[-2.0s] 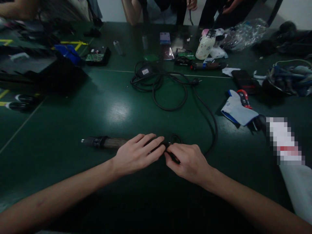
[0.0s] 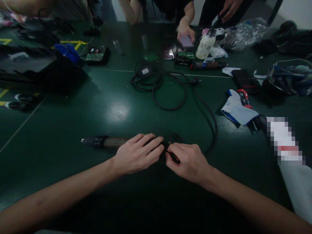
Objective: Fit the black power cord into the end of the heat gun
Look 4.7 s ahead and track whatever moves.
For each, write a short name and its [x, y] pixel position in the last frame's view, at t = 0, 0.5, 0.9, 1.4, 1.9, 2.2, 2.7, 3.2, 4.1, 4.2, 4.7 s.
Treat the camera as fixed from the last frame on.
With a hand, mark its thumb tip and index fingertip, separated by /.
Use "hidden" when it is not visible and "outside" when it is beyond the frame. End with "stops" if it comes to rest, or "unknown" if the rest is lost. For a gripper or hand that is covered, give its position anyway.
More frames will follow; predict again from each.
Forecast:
left hand: [158, 154]/[162, 147] [158, 154]/[163, 146] [158, 153]/[163, 146] [158, 154]/[162, 145] [158, 153]/[163, 146] [158, 153]/[163, 147] [159, 153]/[161, 145] [160, 161]/[165, 156] [160, 157]/[166, 154] stops

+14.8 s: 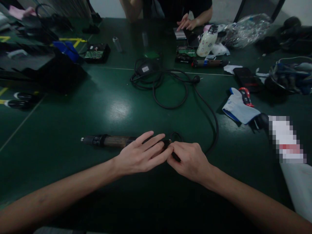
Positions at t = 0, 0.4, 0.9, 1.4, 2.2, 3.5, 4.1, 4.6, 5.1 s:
black and brown cylindrical heat gun: [125, 142] [125, 142] [125, 142] [125, 142] [125, 142] [118, 135] [64, 120] [55, 123] [71, 123]
left hand: [160, 153]/[171, 147] [160, 154]/[171, 148] [160, 154]/[171, 149] [160, 154]/[170, 149] [159, 153]/[169, 150] [151, 137]/[162, 131] [101, 93]/[101, 88] [102, 97]/[92, 94] [122, 107]/[115, 105]
right hand: [168, 153]/[172, 156] [168, 153]/[171, 155] [168, 153]/[171, 156] [167, 153]/[172, 155] [167, 153]/[172, 156] [175, 145]/[168, 137] [175, 145]/[169, 140] stops

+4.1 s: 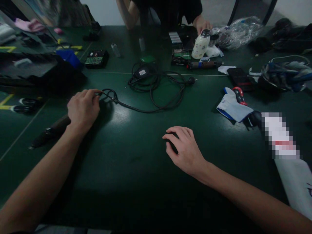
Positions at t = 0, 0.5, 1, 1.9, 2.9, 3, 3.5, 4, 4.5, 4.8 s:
black and brown cylindrical heat gun: [66, 122] [58, 125] [72, 124] [117, 124] [124, 129] [125, 131] [123, 132] [119, 141] [120, 139] [122, 135]
black power cord: [181, 95] [182, 95] [182, 95] [179, 94] [179, 93] [180, 92] [179, 91] [180, 90] [180, 90] [181, 88]
left hand: [100, 96]/[100, 92] [101, 99]/[92, 98] [119, 108]/[113, 107] [144, 140]/[150, 132] [152, 142]/[156, 134] [153, 143]/[157, 135] [156, 143]/[159, 135] [157, 150]/[160, 141] [160, 144]/[158, 139] [161, 142]/[161, 136]
right hand: [169, 142]/[163, 138] [169, 142]/[163, 138] [168, 143]/[162, 139] [166, 142]/[164, 142] [162, 145]/[167, 144] [163, 143]/[169, 143] [163, 145]/[163, 146] [166, 150]/[164, 149] [167, 143]/[168, 146] [166, 142]/[167, 146]

